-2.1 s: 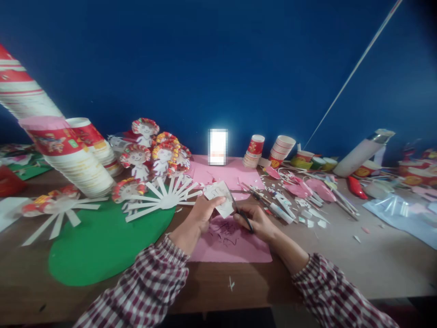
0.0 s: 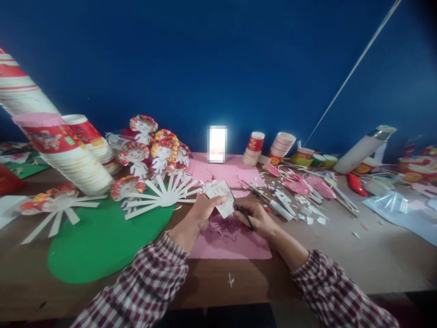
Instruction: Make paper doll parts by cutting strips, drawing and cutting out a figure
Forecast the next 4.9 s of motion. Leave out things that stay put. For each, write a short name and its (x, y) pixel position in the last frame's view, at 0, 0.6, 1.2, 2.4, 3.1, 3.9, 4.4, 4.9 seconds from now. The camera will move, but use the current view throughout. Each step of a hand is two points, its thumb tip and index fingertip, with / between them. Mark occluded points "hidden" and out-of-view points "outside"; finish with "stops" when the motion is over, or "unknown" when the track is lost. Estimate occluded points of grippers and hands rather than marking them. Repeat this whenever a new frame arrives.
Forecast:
folded white paper with drawn figure: (220, 196) (220, 195) (220, 196) (227, 193) (233, 201) (237, 192) (232, 195) (231, 196)
black-handled scissors: (238, 207) (238, 207) (239, 208) (257, 190) (255, 193) (261, 190) (255, 192) (248, 197)
left hand: (229, 198)/(225, 196) (229, 197)/(225, 196) (230, 197)/(226, 196) (232, 202)/(228, 197) (233, 208)/(232, 204) (233, 195)/(228, 198) (231, 197)/(228, 194) (232, 195)/(229, 194)
right hand: (232, 216)/(236, 219) (230, 216)/(238, 219) (231, 216)/(238, 219) (246, 199)/(246, 189) (247, 201)/(245, 193) (251, 196)/(250, 190) (246, 201)/(246, 191) (240, 208)/(241, 191)

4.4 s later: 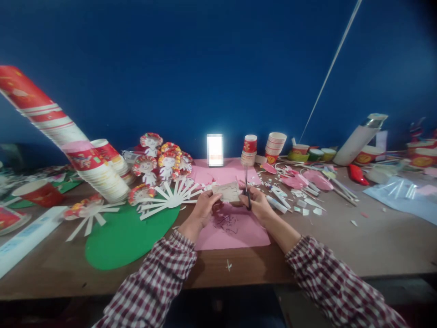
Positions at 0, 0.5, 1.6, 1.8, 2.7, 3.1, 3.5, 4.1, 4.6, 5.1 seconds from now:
folded white paper with drawn figure: (227, 192) (226, 194) (211, 183) (206, 179) (219, 184) stops
black-handled scissors: (247, 188) (241, 193) (236, 196) (229, 208) (229, 204) (229, 205) (229, 205) (231, 200) stops
left hand: (225, 194)/(223, 192) (226, 192)/(224, 192) (208, 181)/(204, 184) (203, 179)/(198, 184) (214, 185)/(210, 187) (216, 186)/(215, 187) (217, 187)/(215, 188) (220, 189)/(216, 189) (223, 192)/(222, 191) (225, 192)/(223, 190)
right hand: (238, 196)/(240, 189) (234, 203)/(236, 189) (230, 202)/(230, 201) (227, 213)/(226, 215) (225, 213)/(225, 212) (225, 213)/(225, 212) (225, 213)/(225, 212) (225, 209)/(225, 206) (227, 206)/(226, 205) (228, 204)/(228, 206)

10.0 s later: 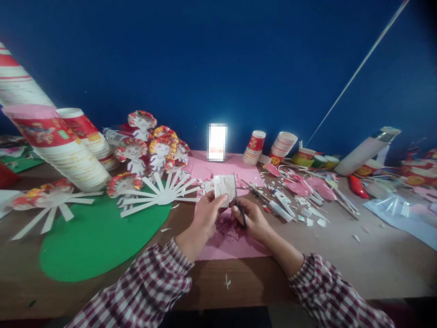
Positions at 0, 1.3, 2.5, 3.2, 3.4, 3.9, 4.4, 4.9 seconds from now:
folded white paper with drawn figure: (225, 188) (225, 188) (224, 188) (224, 188) (224, 188) (223, 189) (216, 182) (211, 177)
left hand: (231, 194)/(228, 191) (232, 195)/(228, 191) (231, 195)/(227, 192) (231, 194)/(227, 192) (231, 194)/(227, 192) (229, 194)/(224, 191) (220, 188)/(214, 186) (211, 183)/(203, 185)
right hand: (231, 208)/(231, 210) (228, 208)/(233, 211) (228, 208)/(233, 212) (229, 207)/(233, 212) (229, 207)/(234, 213) (231, 209)/(234, 214) (232, 204)/(233, 204) (225, 221)/(227, 212)

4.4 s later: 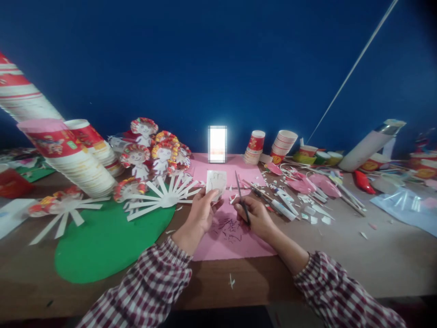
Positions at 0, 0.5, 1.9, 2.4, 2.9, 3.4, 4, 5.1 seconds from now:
folded white paper with drawn figure: (216, 183) (212, 179) (224, 185) (226, 187) stops
black-handled scissors: (242, 200) (234, 209) stops
left hand: (221, 189)/(215, 188) (212, 184)/(205, 187) (220, 188)/(215, 190) (222, 190)/(217, 190) stops
right hand: (234, 205)/(234, 205) (227, 221)/(229, 212) (228, 222)/(226, 215) (228, 222)/(227, 216) (228, 223)/(227, 217) (227, 223)/(226, 217) (228, 222)/(227, 217) (228, 221)/(229, 220)

